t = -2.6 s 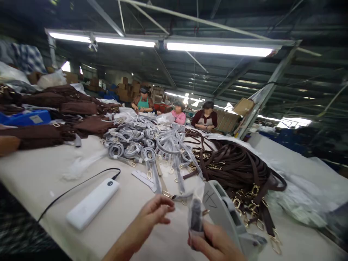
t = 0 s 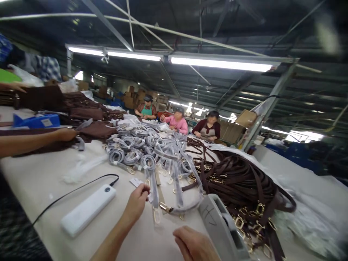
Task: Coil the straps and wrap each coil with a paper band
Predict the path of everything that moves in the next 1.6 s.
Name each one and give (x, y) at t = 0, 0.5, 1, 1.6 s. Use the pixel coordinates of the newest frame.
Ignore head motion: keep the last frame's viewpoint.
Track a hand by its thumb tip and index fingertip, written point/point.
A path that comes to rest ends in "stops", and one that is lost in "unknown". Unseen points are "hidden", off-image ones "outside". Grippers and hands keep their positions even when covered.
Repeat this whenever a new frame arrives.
plastic-sleeved strap with gold clasps: (197, 183) (193, 176) (184, 201) (198, 230)
left hand: (148, 194)/(151, 193) (155, 189)/(154, 190) (192, 238)/(186, 239) (206, 238)/(207, 241)
right hand: (173, 229)/(168, 232) (170, 215)/(166, 216) outside outside

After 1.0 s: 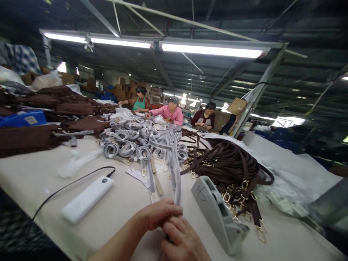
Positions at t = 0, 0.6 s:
plastic-sleeved strap with gold clasps: (177, 183) (195, 208)
left hand: (184, 212)/(180, 214) (197, 210)/(197, 213)
right hand: (161, 240)/(159, 245) (212, 233)/(196, 236)

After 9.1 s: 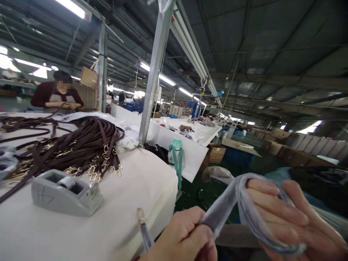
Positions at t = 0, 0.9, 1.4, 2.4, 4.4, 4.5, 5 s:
plastic-sleeved strap with gold clasps: (247, 203) outside (185, 234) (139, 228) hidden hidden hidden
left hand: (208, 229)/(213, 237) (179, 245)/(178, 253) (167, 221)/(171, 232) (132, 239)/(137, 240) unknown
right hand: (272, 186)/(275, 191) (196, 252)/outside (199, 216)/(187, 239) unknown

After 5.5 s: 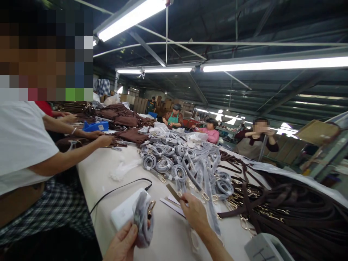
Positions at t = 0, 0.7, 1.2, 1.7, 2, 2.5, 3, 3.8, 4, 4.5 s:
plastic-sleeved strap with gold clasps: (144, 219) (197, 227) (216, 239) (219, 244) (221, 249) (217, 251) (216, 250) (220, 256) (219, 254) (213, 247)
paper band strip: (175, 194) (208, 242) (216, 243) outside outside outside outside (219, 252) (220, 253) (217, 250)
left hand: (137, 221)/(145, 218) (202, 226)/(205, 232) (219, 251)/outside (216, 258)/outside outside outside outside outside outside outside
right hand: (183, 200)/(180, 203) (216, 249)/(218, 260) (217, 251)/(215, 260) outside outside outside outside outside outside (220, 245)/(217, 251)

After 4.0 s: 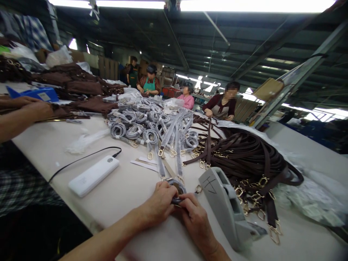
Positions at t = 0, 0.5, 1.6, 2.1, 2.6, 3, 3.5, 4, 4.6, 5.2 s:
plastic-sleeved strap with gold clasps: (176, 191) (172, 187) (177, 191) (178, 193) (178, 192) (179, 180) (198, 181) (196, 176) (209, 184) (216, 195)
paper band strip: (177, 190) (175, 189) (175, 202) (175, 206) (177, 202) (178, 183) (198, 187) (198, 185) (210, 194) (214, 204)
left hand: (174, 211)/(176, 204) (173, 204)/(175, 204) (176, 202)/(178, 203) (173, 204)/(177, 205) (175, 206)/(175, 206) (179, 186)/(178, 190) (202, 190)/(197, 192) (203, 190)/(198, 190) (218, 201)/(211, 202) (223, 214)/(218, 215)
right hand: (181, 206)/(178, 210) (178, 184)/(175, 189) (183, 207)/(176, 208) (179, 217)/(172, 214) (187, 224)/(177, 227) (245, 224)/(238, 213) (252, 202)/(252, 215) (268, 221)/(278, 233) (254, 250)/outside (219, 210)/(229, 228)

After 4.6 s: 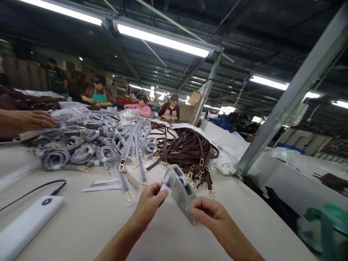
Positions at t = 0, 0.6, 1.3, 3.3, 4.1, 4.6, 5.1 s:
plastic-sleeved strap with gold clasps: (168, 182) (174, 189) (169, 199) (127, 183) outside stops
paper band strip: (165, 189) (169, 196) (169, 205) hidden hidden hidden hidden
plastic-sleeved strap with gold clasps: (128, 144) (128, 144) (128, 144) (128, 144) (128, 144) (130, 140) (134, 157)
left hand: (170, 191)/(167, 196) (173, 200)/(172, 203) (170, 197)/(168, 205) (94, 205)/(100, 211) (107, 206)/(108, 213) unknown
right hand: (191, 213)/(195, 222) (172, 199)/(180, 209) (172, 203)/(176, 201) (126, 181)/(131, 180) (139, 173)/(144, 171) (119, 158)/(122, 156) (128, 180)/(129, 182)

